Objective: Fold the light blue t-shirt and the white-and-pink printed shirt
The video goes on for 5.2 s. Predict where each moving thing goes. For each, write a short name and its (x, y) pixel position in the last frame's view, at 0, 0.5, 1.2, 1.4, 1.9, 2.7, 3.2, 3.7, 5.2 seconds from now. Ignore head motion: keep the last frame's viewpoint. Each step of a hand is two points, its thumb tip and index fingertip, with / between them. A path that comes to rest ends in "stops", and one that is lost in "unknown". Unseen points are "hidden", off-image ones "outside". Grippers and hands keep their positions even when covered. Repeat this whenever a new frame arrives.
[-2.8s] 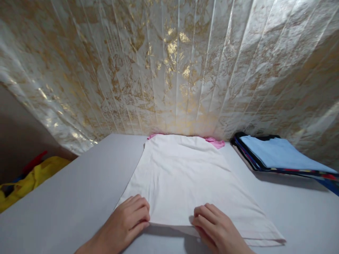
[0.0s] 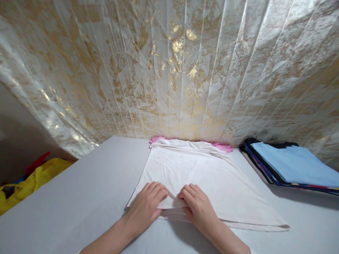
white-and-pink printed shirt: (190, 175) (191, 176) (190, 179) (189, 181) (190, 184) (191, 183) (190, 184) (187, 183) (186, 184)
left hand: (159, 202)/(166, 201) (143, 203)/(155, 205) (124, 211)/(132, 216) (125, 215)/(129, 221) (124, 223)/(126, 229) (186, 228)/(195, 231) (191, 224)/(201, 227) outside/(217, 243) outside
right hand: (186, 203)/(179, 203) (183, 217)/(176, 213) (184, 220)/(177, 222) (184, 225)/(177, 227) (183, 241)/(175, 238) (213, 242)/(207, 235) (217, 249)/(213, 252) (261, 253)/(249, 242) outside

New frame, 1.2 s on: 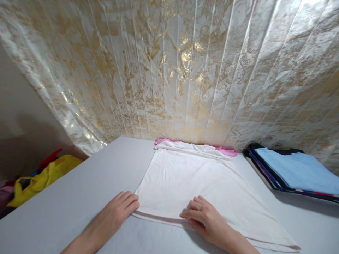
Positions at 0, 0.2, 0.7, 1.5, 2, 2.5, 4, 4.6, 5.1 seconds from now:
white-and-pink printed shirt: (194, 180) (193, 182) (194, 184) (195, 183) (194, 184) (191, 184) (190, 185) (190, 184) (186, 173)
left hand: (132, 206)/(139, 212) (133, 209)/(137, 215) (133, 217)/(134, 222) (190, 224)/(199, 228) (195, 222)/(205, 225) outside/(219, 242) outside (239, 247)/(238, 235) (214, 206)/(215, 205)
right hand: (188, 218)/(181, 220) (188, 222)/(181, 224) (187, 237)/(180, 234) (216, 240)/(210, 233) (220, 246)/(216, 250) outside/(251, 243) outside (269, 227)/(258, 229) (255, 205)/(246, 201)

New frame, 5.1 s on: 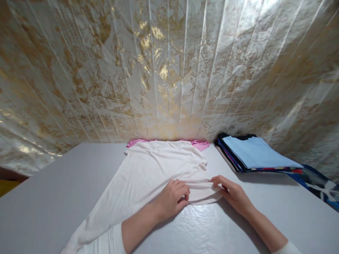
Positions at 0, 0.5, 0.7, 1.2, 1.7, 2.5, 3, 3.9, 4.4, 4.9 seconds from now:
left hand: (187, 203)/(187, 203) (193, 220)/(192, 217) (194, 221)/(192, 219) (193, 216)/(191, 215) (194, 221)/(195, 214) (192, 208)/(197, 202) (184, 198)/(194, 193) (179, 189)/(186, 188) (181, 194)/(187, 190) (136, 216)/(143, 219)
right hand: (223, 192)/(215, 190) (231, 200)/(225, 203) (231, 200)/(224, 203) (229, 199)/(224, 200) (225, 206)/(217, 202) (204, 181)/(198, 182) (203, 180)/(194, 178) (190, 183)/(192, 185) (195, 185)/(185, 185) (203, 183)/(212, 193)

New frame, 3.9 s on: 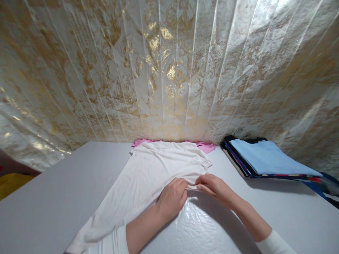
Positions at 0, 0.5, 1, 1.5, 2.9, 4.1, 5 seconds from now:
white-and-pink printed shirt: (158, 175) (158, 175) (165, 180) (165, 183) (166, 179) (146, 104) (175, 98)
left hand: (184, 192)/(191, 191) (187, 197)/(192, 193) (141, 217)/(148, 220) (137, 213)/(135, 220) (121, 204)/(118, 209) unknown
right hand: (196, 186)/(198, 188) (201, 188)/(191, 188) (210, 187)/(220, 198) (206, 193)/(201, 197) (202, 184)/(203, 189) unknown

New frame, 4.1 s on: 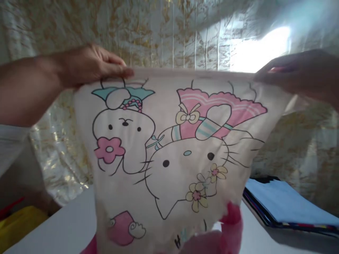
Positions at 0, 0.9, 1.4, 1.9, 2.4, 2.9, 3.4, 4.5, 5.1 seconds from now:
white-and-pink printed shirt: (172, 155) (186, 143) (186, 225) (188, 238) (185, 236) outside outside outside (178, 239)
left hand: (136, 79)/(130, 87) (134, 138)/(134, 138) outside outside outside/(164, 236) outside outside (148, 222)/(154, 209) (159, 185)/(157, 186)

